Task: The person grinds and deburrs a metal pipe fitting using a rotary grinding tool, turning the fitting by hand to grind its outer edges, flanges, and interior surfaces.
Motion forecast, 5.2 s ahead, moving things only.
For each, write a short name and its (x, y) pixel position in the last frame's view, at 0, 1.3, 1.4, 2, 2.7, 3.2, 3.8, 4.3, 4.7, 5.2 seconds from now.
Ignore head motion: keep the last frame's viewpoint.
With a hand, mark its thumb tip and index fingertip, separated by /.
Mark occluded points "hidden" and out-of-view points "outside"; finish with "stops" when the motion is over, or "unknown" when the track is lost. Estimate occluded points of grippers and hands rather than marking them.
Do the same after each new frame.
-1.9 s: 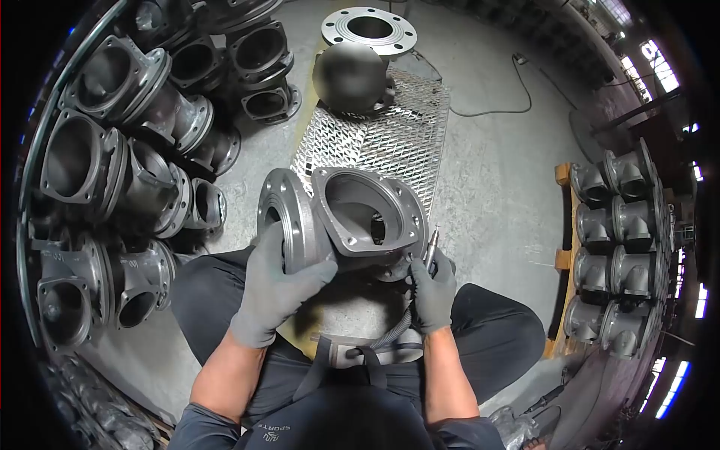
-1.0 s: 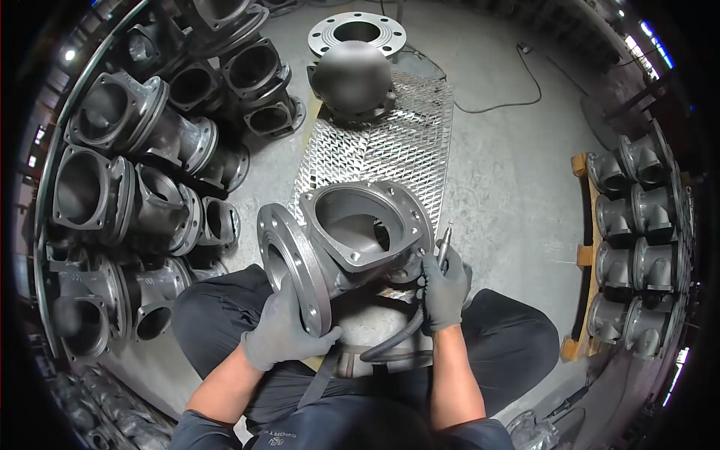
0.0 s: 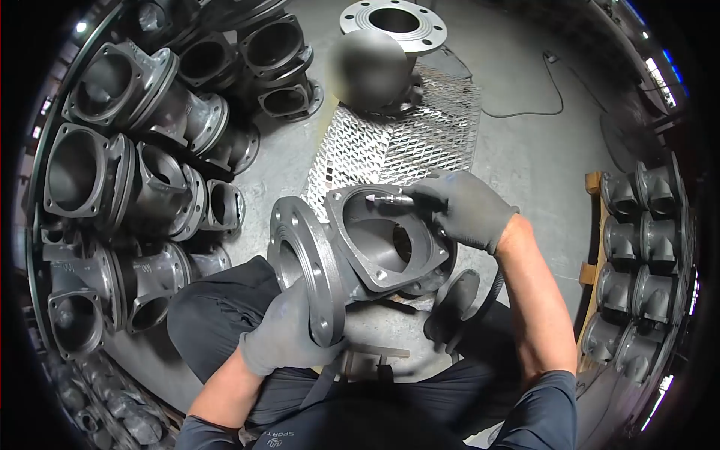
gray flanged metal pipe fitting: (356, 250) (355, 249) (356, 249) (371, 265) (392, 322) (387, 319) (390, 254) (383, 224) (372, 231) (362, 219)
rotary grinder with hose: (411, 201) (402, 208) (438, 198) (476, 295) (482, 309) (481, 308) (466, 299) (442, 290) (378, 307) (448, 233)
left hand: (338, 338)/(337, 295) (337, 335)/(337, 288) (342, 338)/(329, 278) (373, 339)/(342, 288) (380, 388)/(380, 374) (356, 378)/(370, 349) (428, 162)/(401, 169) (290, 201)/(292, 211) (323, 257)/(329, 252) (302, 224)/(304, 215)
right hand: (431, 212)/(408, 194) (424, 214)/(418, 200) (442, 210)/(438, 189) (474, 302)/(472, 283) (477, 324)/(473, 312) (469, 317)/(474, 307) (437, 299)/(448, 288) (420, 290)/(420, 300) (369, 312)/(369, 312) (458, 252)/(453, 228)

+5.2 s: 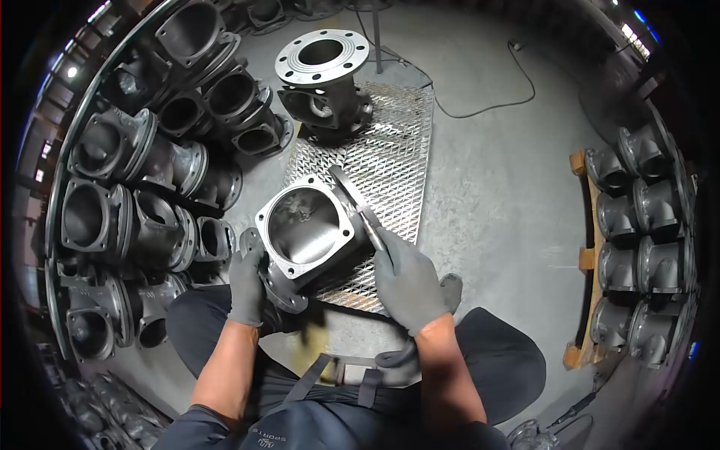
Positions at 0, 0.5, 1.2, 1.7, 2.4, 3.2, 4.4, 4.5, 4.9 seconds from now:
rotary grinder with hose: (375, 238) (364, 226) (368, 230) stops
right hand: (384, 254)/(383, 233) (376, 237)/(373, 218) (378, 237)/(372, 214) (376, 238)/(370, 219) stops

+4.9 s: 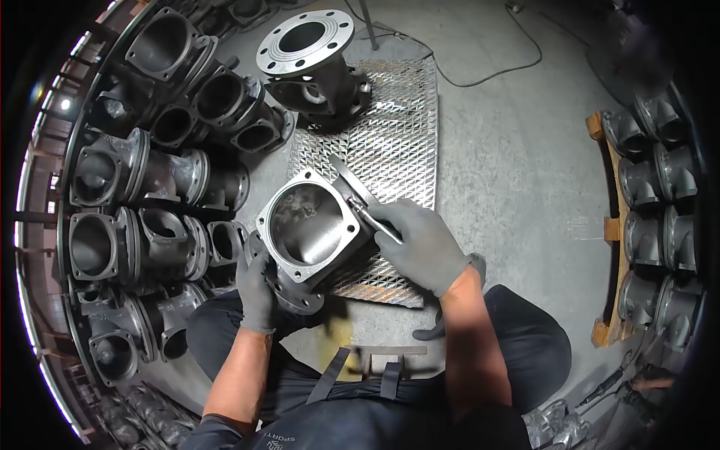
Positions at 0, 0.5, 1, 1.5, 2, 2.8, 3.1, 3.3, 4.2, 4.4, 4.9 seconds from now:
gray flanged metal pipe fitting: (314, 232) (315, 232) (316, 233) (313, 243) (378, 240) (338, 280) (337, 285) (338, 285) (317, 285) (312, 287) (270, 291)
rotary grinder with hose: (377, 225) (378, 222) (423, 207) (406, 289) (462, 294) (444, 259) (429, 272) (427, 273) hidden hidden (433, 253)
left hand: (263, 256)/(264, 235) (263, 255)/(263, 233) (256, 265)/(277, 251) (272, 269)/(295, 255) (299, 269)/(303, 251) (265, 254)/(276, 256) (267, 274)/(292, 275) (263, 275)/(290, 278) (308, 366)/(281, 323) (304, 364)/(276, 322) (263, 310)/(262, 278)
right hand: (382, 237)/(371, 210) (384, 234)/(373, 209) (405, 216)/(411, 200) (378, 289)/(400, 271) (443, 283)/(444, 281) (429, 258)/(424, 265) (418, 283)/(418, 285) (418, 282)/(415, 280) (415, 253)/(412, 249) (410, 248)/(408, 249) (423, 263)/(423, 248)

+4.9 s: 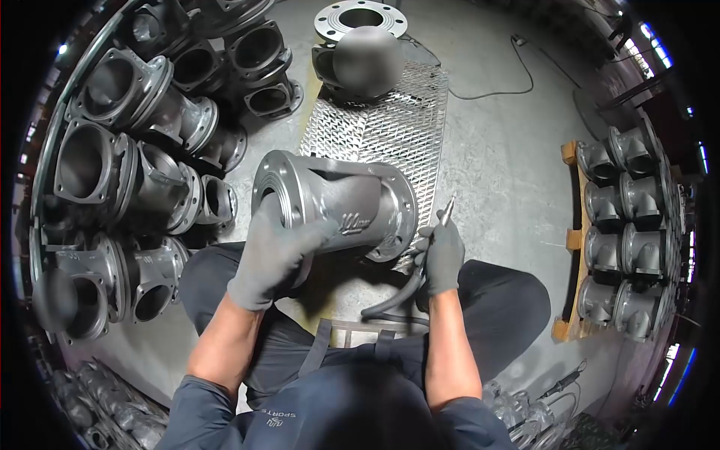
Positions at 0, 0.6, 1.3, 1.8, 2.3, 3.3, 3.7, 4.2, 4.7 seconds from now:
gray flanged metal pipe fitting: (335, 211) (338, 209) (344, 212) (341, 206) (330, 206) (356, 207) (360, 206) (351, 212) (353, 232)
rotary grinder with hose: (444, 218) (404, 233) (411, 243) (390, 240) (361, 216) (411, 243) (401, 245) (402, 235) (427, 251)
left hand: (330, 228)/(321, 202) (318, 213)/(317, 191) (335, 288)/(312, 226) (334, 255)/(306, 215) (329, 255)/(303, 216) (352, 261)/(325, 205) (357, 261)/(330, 202) (339, 290)/(314, 220) (346, 236)/(328, 202)
right hand: (438, 224)/(434, 215) (407, 251)/(411, 224) (413, 258)/(416, 234) (395, 259)/(395, 230) (373, 230)/(352, 198) (410, 261)/(414, 237) (396, 258)/(406, 235) (403, 250)/(403, 224) (424, 264)/(431, 235)

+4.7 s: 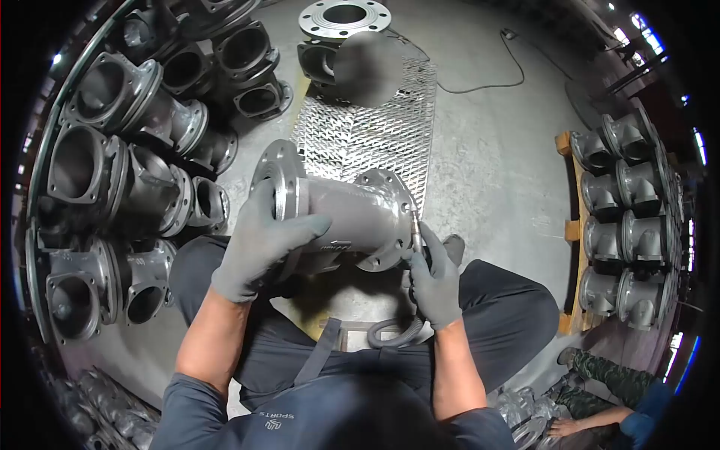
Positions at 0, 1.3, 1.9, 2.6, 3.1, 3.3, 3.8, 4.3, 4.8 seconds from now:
gray flanged metal pipe fitting: (335, 219) (345, 217) (337, 197) (377, 202) (254, 131) (249, 127) stops
gray flanged metal pipe fitting: (342, 47) (342, 47) (342, 47) (342, 47) (342, 47) (342, 47) (342, 47) (350, 37) (341, 71)
rotary grinder with hose: (417, 242) (405, 225) (424, 191) (454, 157) (298, 83) (285, 90) (307, 136) (437, 165) (460, 191)
left hand: (327, 223)/(309, 191) (341, 213)/(326, 184) (349, 203)/(337, 184) (318, 176)/(325, 193) (192, 124)/(197, 136) (200, 122)/(204, 129) (234, 139)/(209, 139) (342, 43)/(319, 8) (351, 70)/(353, 52)
right hand: (415, 255)/(422, 226) (417, 235)/(404, 207) (399, 210)/(408, 190) (421, 185)/(425, 170) (287, 102)/(294, 106) (275, 104)/(280, 102) (295, 142)/(297, 141) (420, 170)/(419, 172) (446, 198)/(442, 192)

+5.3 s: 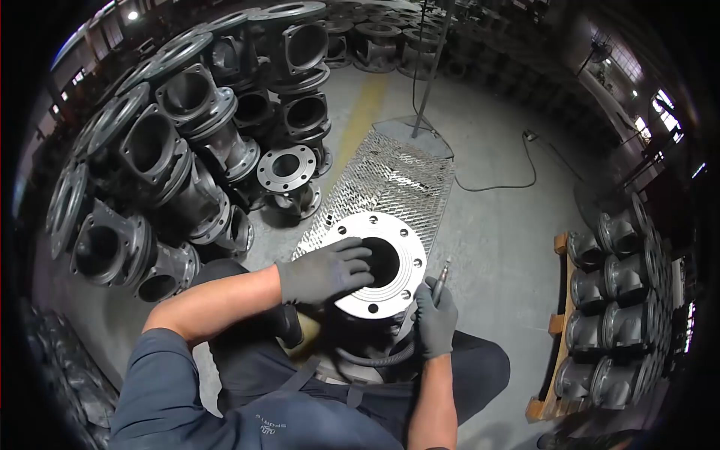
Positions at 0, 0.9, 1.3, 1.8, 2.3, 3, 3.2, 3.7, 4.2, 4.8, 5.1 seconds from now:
gray flanged metal pipe fitting: (371, 281) (378, 284) (357, 259) (371, 265) (366, 280) (363, 280) (365, 281) (366, 281) (362, 277) (337, 253) (332, 256)
rotary grinder with hose: (439, 287) (437, 283) (431, 280) (423, 277) (425, 270) (422, 252) (398, 249) (388, 248) (392, 251) (395, 275) (359, 297)
left hand: (349, 294)/(373, 276) (357, 255)/(366, 251) (390, 278)/(378, 267) (317, 219)/(321, 233) (322, 228)/(326, 233) (317, 230)/(324, 222) (316, 229)/(322, 240) (317, 239)/(317, 252) (313, 243)/(319, 255) (312, 276)/(308, 242) (314, 286)/(303, 259)
right hand: (421, 287)/(426, 283) (420, 287)/(419, 291) (401, 284)/(391, 283) (414, 284)/(400, 286) (420, 272)/(404, 285) (424, 258)/(421, 245) (406, 255)/(403, 246) (396, 256)/(399, 249) (400, 261)/(402, 254) (398, 290)/(400, 273) (359, 318)/(364, 288)

